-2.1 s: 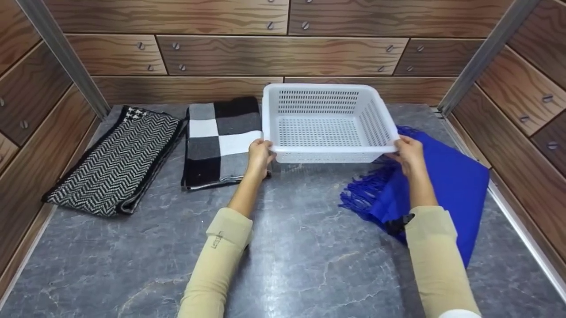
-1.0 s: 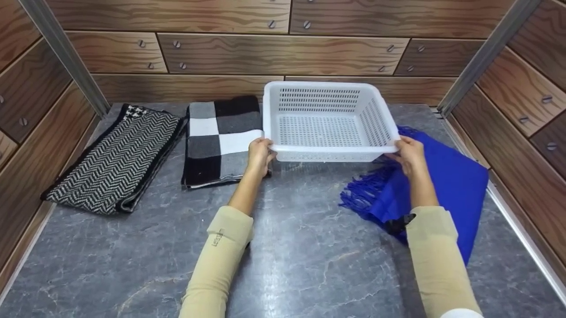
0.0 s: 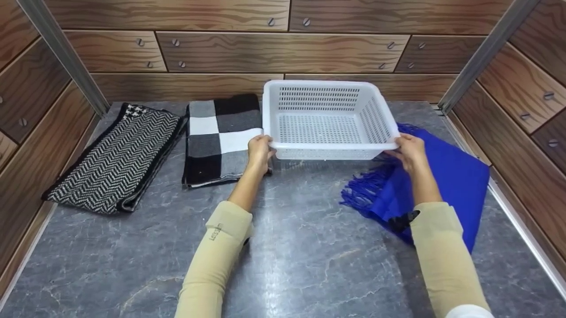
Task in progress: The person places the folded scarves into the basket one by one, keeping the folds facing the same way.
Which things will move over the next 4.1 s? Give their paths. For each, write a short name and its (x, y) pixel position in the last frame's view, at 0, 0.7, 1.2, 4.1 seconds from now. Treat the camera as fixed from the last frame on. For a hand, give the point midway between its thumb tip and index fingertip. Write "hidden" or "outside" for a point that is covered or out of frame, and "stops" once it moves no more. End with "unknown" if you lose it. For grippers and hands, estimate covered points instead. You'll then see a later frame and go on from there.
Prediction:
left hand: (280, 143) (280, 143) (280, 143) (381, 201)
right hand: (400, 142) (400, 142) (400, 141) (481, 208)

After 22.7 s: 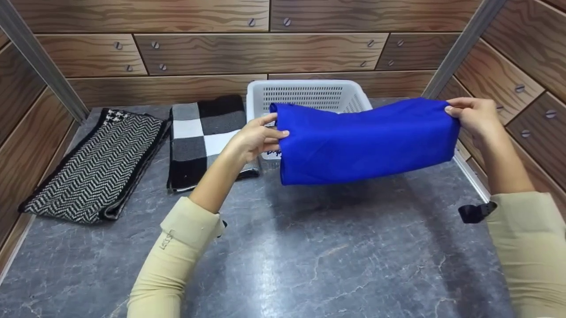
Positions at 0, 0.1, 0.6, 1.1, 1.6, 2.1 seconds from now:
blue fringed scarf: (366, 144) (364, 142) (358, 137) (352, 130) (346, 122) (343, 116)
left hand: (294, 130) (293, 128) (285, 123) (281, 118) (275, 110) (273, 102)
right hand: (446, 113) (445, 112) (438, 107) (433, 103) (426, 95) (420, 88)

